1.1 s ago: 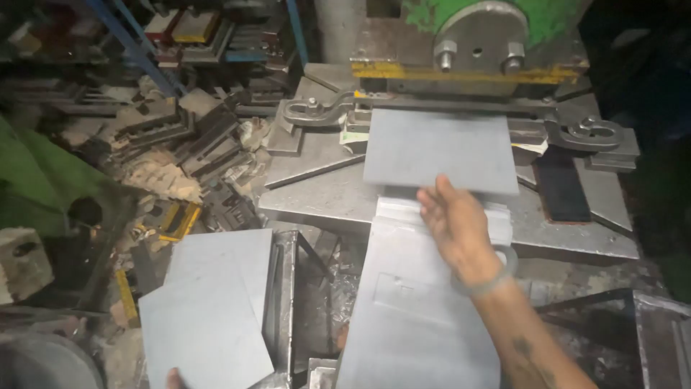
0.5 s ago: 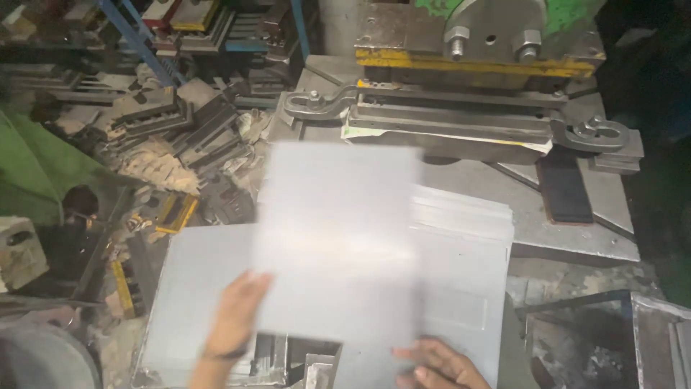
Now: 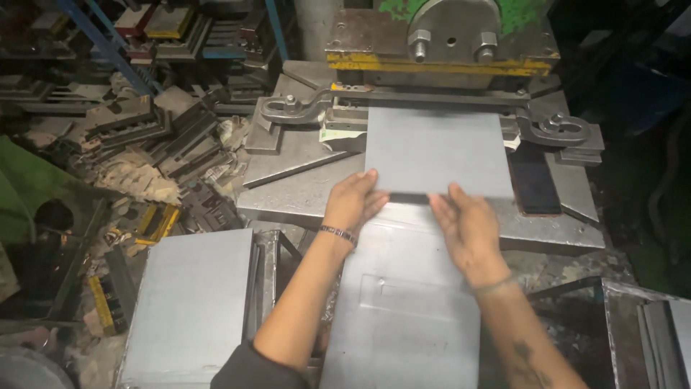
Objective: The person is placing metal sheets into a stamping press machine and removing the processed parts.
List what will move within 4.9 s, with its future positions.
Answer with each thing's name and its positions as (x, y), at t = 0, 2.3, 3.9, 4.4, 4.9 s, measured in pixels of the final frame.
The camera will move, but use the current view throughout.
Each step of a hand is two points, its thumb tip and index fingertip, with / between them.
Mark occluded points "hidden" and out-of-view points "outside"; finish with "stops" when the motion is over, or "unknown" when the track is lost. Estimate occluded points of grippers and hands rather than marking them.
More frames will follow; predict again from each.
grey metal sheet: (436, 151) (404, 308) (404, 308) (404, 308) hidden
grey metal sheet: (191, 306) (226, 255) (415, 141) (418, 145) (411, 281)
grey metal sheet: hidden (196, 372) (196, 372) (214, 332) (233, 287)
left hand: (371, 172)/(378, 177) (150, 356)/(151, 330) (210, 199)/(208, 198) unknown
right hand: (457, 188)/(453, 192) (401, 365)/(395, 358) (435, 165)/(432, 168) (439, 167)/(436, 168) (434, 326)/(415, 337)

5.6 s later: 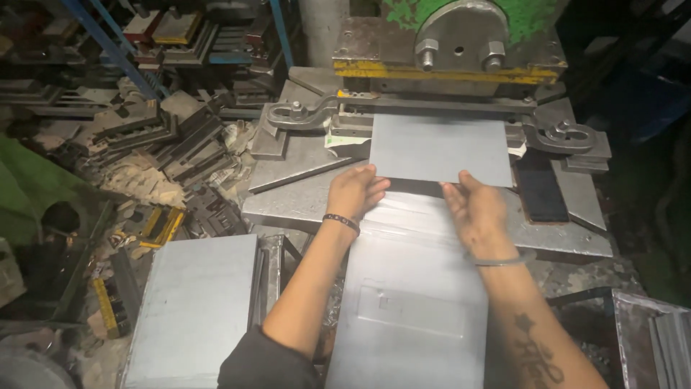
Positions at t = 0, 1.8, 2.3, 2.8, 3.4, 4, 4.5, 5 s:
grey metal sheet: (441, 150) (410, 147) (395, 316) (395, 316) (395, 316) (395, 316) (395, 316) hidden
grey metal sheet: (194, 311) hidden (313, 261) (432, 160) (413, 145) (411, 150) (415, 181) (407, 319)
grey metal sheet: hidden (183, 313) (183, 313) (183, 313) (183, 313) (183, 313) (222, 275) (243, 254)
right hand: (464, 177)/(457, 178) (445, 172)/(445, 170) (422, 363)/(411, 356) (461, 196)/(456, 198) (438, 168)/(436, 171) (439, 169)/(437, 170) (445, 232)/(436, 235) (404, 367)/(395, 359)

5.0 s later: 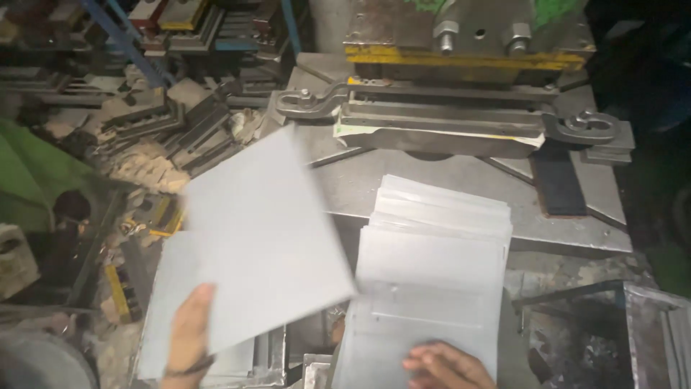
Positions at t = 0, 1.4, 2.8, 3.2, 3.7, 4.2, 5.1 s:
grey metal sheet: (265, 240) (443, 135) (432, 308) stops
grey metal sheet: (168, 292) (168, 292) (281, 246) (464, 167) (457, 134) (444, 134) (446, 141)
grey metal sheet: hidden hidden (191, 295) (191, 295) (191, 295) (191, 295) (189, 318)
left hand: (208, 301)/(214, 288) (375, 154)/(379, 157) (227, 313)/(232, 291) (404, 171)/(410, 177) (392, 154)/(397, 159) (374, 156)/(381, 158) unknown
right hand: (422, 358)/(413, 349) (458, 158)/(453, 164) (431, 369)/(416, 353) (489, 235)/(480, 235) (474, 171)/(467, 170) (462, 169)/(456, 170) (458, 172)/(453, 179)

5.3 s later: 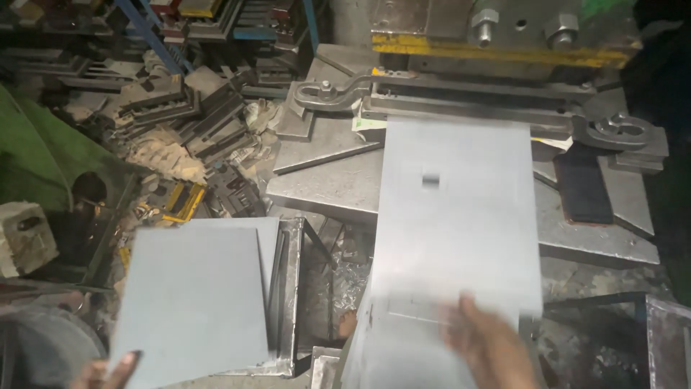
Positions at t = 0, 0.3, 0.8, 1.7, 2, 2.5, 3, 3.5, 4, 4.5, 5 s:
grey metal sheet: (458, 216) (439, 308) (439, 308) (439, 308) (439, 308) (439, 308) (439, 308) (439, 308) (439, 308) hidden hidden
grey metal sheet: (192, 307) (276, 242) (499, 151) (471, 131) (466, 131) (464, 130) (460, 131) (457, 132) (462, 128) (435, 305) hidden
left hand: (99, 360)/(87, 369) (185, 316)/(191, 300) (413, 169)/(410, 174) (390, 151)/(395, 147) (390, 151)/(395, 147) (388, 150)/(393, 146) (387, 152)/(392, 147) (386, 150)/(390, 146) (368, 140)/(376, 143) (371, 226)/(369, 225) (411, 222)/(389, 215)
right hand: (466, 304)/(449, 316) (430, 362)/(422, 343) (507, 198)/(505, 204) (478, 161)/(475, 169) (476, 160)/(473, 169) (476, 160)/(473, 168) (474, 160)/(472, 169) (473, 159)/(471, 168) (473, 147)/(465, 152) (518, 332)/(506, 328) (498, 244)/(502, 244)

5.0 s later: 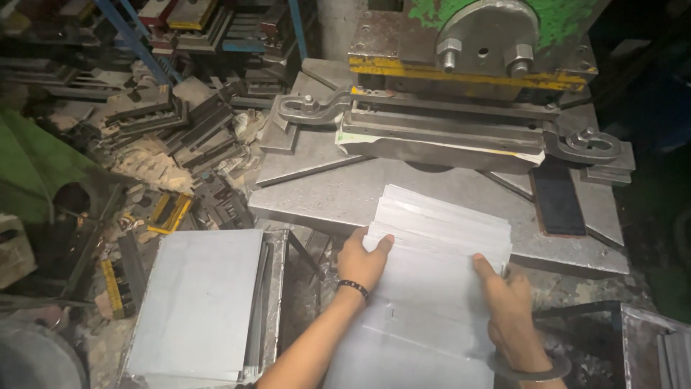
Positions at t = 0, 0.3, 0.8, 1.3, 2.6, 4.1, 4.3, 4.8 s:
stack of stamped metal sheets: (416, 319) (417, 321) (432, 331) (437, 352) (486, 280) outside outside hidden
stack of stamped metal sheets: hidden hidden (419, 298) (419, 298) (419, 298) (419, 298) (419, 298) (392, 283)
left hand: (391, 237)/(370, 229) (388, 247)/(363, 234) (363, 300)/(345, 273) (373, 345)/(363, 308) (382, 273)/(379, 247) (389, 208)/(393, 206) (356, 212)/(341, 202) (351, 240)/(331, 228)
right hand: (477, 257)/(482, 257) (469, 273)/(477, 266) (525, 347)/(540, 312) (500, 380)/(508, 355) (509, 283)/(511, 276) outside (629, 320)/(634, 313) (432, 240)/(443, 254)

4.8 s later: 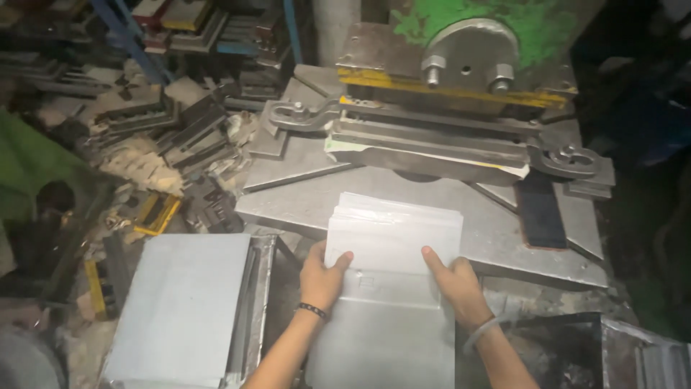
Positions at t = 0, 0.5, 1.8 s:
stack of stamped metal sheets: (389, 297) (391, 297) (440, 369)
left hand: (350, 252)/(332, 239) (353, 218)/(334, 207) (353, 339)/(316, 294)
right hand: (430, 255)/(441, 270) (448, 237)/(470, 230) (574, 369)/(592, 352)

